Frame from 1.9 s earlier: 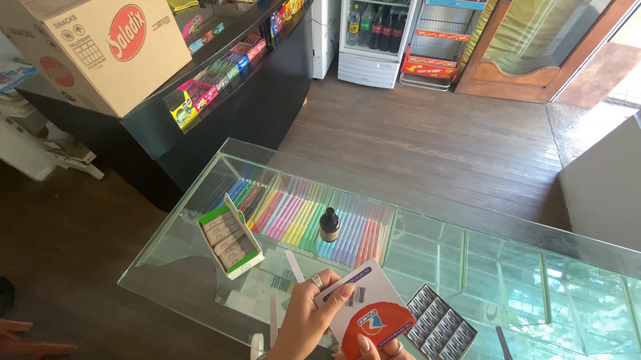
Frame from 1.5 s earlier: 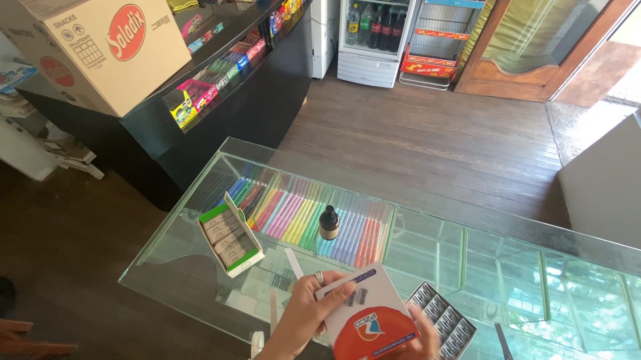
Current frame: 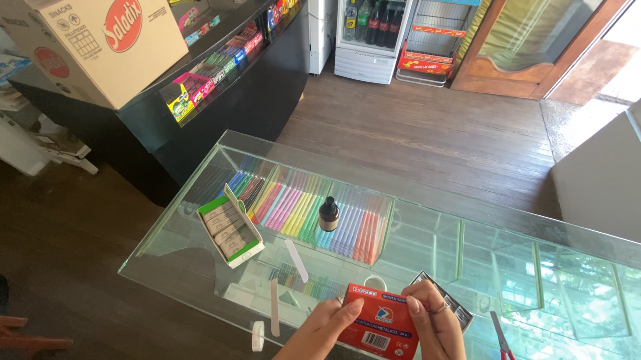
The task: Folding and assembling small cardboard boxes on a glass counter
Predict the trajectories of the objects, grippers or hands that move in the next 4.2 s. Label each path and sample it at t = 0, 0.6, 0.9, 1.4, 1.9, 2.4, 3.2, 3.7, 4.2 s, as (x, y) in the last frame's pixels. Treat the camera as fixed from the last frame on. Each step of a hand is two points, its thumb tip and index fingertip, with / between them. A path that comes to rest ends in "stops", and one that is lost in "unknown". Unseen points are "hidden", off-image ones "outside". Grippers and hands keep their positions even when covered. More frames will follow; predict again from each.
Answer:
red and white cardboard box lid: (381, 322) (376, 320) (373, 322) (372, 321) (385, 301) (404, 327) (401, 320) (394, 325) (383, 340)
left hand: (359, 301)/(370, 309) (353, 287)/(365, 293) (354, 285)/(363, 291) (380, 291)/(369, 289) (377, 264)/(368, 268) (361, 315)/(354, 319) (383, 307)/(383, 309) (394, 301)/(366, 309) (401, 285)/(393, 295)
right hand: (412, 299)/(401, 307) (386, 318)/(387, 297) (370, 331)/(377, 306) (373, 337)/(379, 316) (360, 351)/(365, 325) outside/(434, 335) (400, 335)/(394, 339) (397, 338)/(392, 321) (399, 338)/(395, 346)

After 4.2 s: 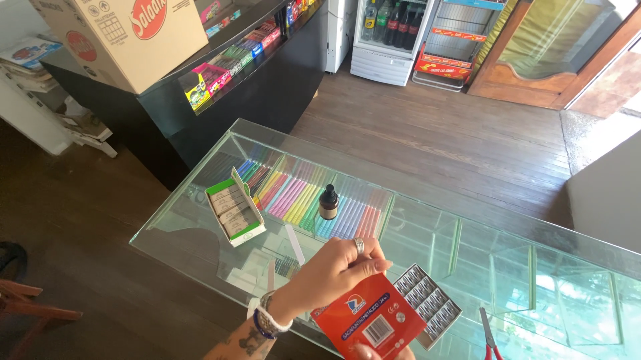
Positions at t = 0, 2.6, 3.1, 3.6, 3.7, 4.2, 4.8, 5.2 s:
red and white cardboard box lid: (369, 320) outside (377, 317) (385, 288) (387, 283) (388, 275) (399, 255) (394, 253)
tray of metal pencil sharpeners: (426, 304) outside (388, 291) (395, 265) (396, 259) (402, 244) (407, 231) (405, 232)
left hand: (386, 265)/(379, 275) (311, 356)/(336, 333) (363, 296)/(386, 292) (377, 276)/(385, 279) (379, 274)/(384, 280) (390, 273)/(392, 281) (403, 292)/(413, 273) (402, 297)/(408, 263)
right hand: (386, 323)/(383, 331) outside/(328, 334) (378, 310)/(388, 272) (384, 280)/(390, 245) (388, 275)/(390, 241) (407, 277)/(393, 249) (408, 293)/(408, 263) (408, 288)/(408, 262)

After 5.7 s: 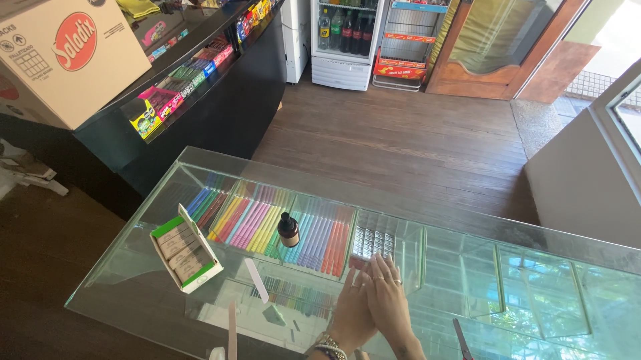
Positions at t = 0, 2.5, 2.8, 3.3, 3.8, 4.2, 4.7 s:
red-handled scissors: (463, 343) (463, 343) (463, 343) (463, 343) (463, 343) (438, 338) (381, 325)
white nail file: (256, 280) (256, 280) (257, 309) outside (260, 340) (261, 320) (261, 298)
left hand: (392, 303)/(387, 268) outside outside unknown

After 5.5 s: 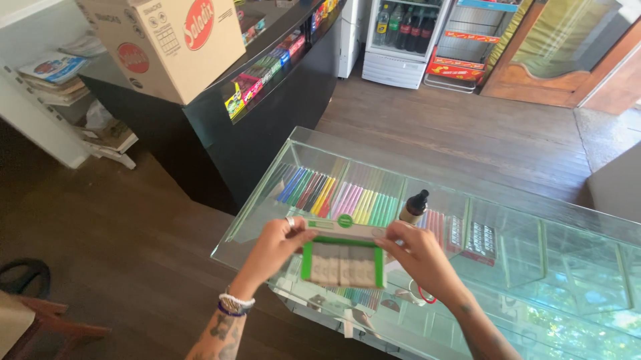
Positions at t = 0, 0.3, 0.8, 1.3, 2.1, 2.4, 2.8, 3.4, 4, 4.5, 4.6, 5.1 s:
green and white cardboard box: (343, 258) (466, 299) (563, 320) (571, 321) (581, 324) (597, 327) (599, 329) (590, 328) (598, 331) (576, 324) (579, 325) (633, 325)
bunch of gray and white erasers: (343, 268) (464, 309) (557, 325) (560, 325) (558, 324) (569, 327) (569, 328) (557, 327) (556, 326) (559, 325) (561, 326) (604, 327)
left hand: (322, 234)/(316, 246) (439, 267)/(422, 273) (525, 293)/(521, 261) (523, 319)/(520, 279) (529, 315)/(516, 276) (535, 318)/(531, 294) (542, 313)/(544, 300) (569, 309)/(553, 310) (598, 297)/(588, 255) (551, 334)/(544, 300) (538, 321)/(541, 298) outside/(624, 301)
right hand: (382, 244)/(389, 248) (503, 291)/(495, 299) (599, 321)/(610, 312) (582, 338)/(588, 332) (598, 341)/(595, 325) (619, 343)/(604, 332) (620, 339)/(593, 343) (620, 340)/(597, 338) (622, 346)/(607, 337) outside/(587, 315) outside/(592, 320) (609, 355)/(628, 310)

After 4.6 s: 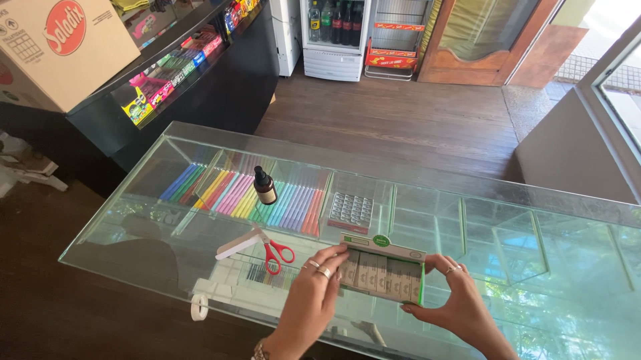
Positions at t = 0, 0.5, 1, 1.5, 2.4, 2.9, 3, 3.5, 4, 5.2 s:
green and white cardboard box: (382, 272) (391, 261) (365, 252) (363, 250) (374, 253) (371, 239) (371, 238) (404, 225) (404, 235) (456, 285)
bunch of gray and white erasers: (382, 277) (389, 269) hidden hidden hidden (357, 254) stops
left hand: (340, 274)/(349, 252) (386, 274)/(388, 242) (343, 237)/(370, 229) (326, 232)/(347, 222) (346, 249)/(354, 238) (343, 222)/(334, 248) (342, 221)/(332, 247) (367, 207)/(344, 231) (373, 214)/(365, 224) (426, 263)/(438, 260)
right hand: (406, 308)/(417, 267) (403, 295)/(420, 251) (333, 274)/(345, 224) (360, 279)/(370, 229) (397, 285)/(389, 238) (403, 243)/(394, 220) (402, 241)/(394, 220) (440, 223)/(430, 200) (445, 227)/(423, 205) (493, 302)/(510, 291)

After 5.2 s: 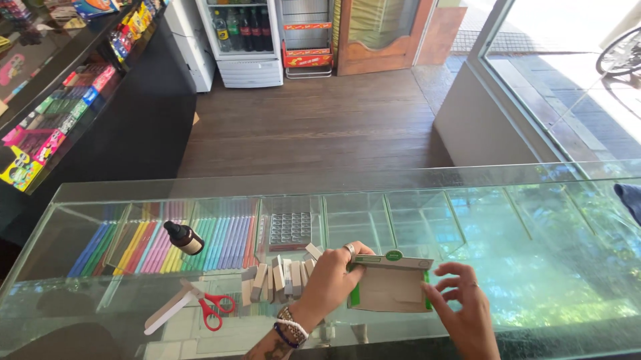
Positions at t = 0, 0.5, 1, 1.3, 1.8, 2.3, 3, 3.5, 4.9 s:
green and white cardboard box: (391, 284) (390, 287) (397, 285) (388, 289) (396, 288) (390, 287) (408, 279) (406, 283) (405, 284)
left hand: (362, 269)/(371, 263) (370, 264)/(368, 266) (363, 283)/(370, 250) (362, 284)/(348, 262) (361, 291)/(370, 265) (363, 283)/(352, 254) (372, 290)/(378, 269) (381, 295)/(376, 263) (384, 293)/(371, 256)
right hand: (425, 287)/(437, 272) (423, 270)/(420, 269) (428, 274)/(424, 257) (424, 274)/(429, 274) (426, 278)/(415, 260) (413, 274)/(401, 258) (436, 234)/(442, 246) (440, 236)/(428, 246) (446, 281)/(437, 272)

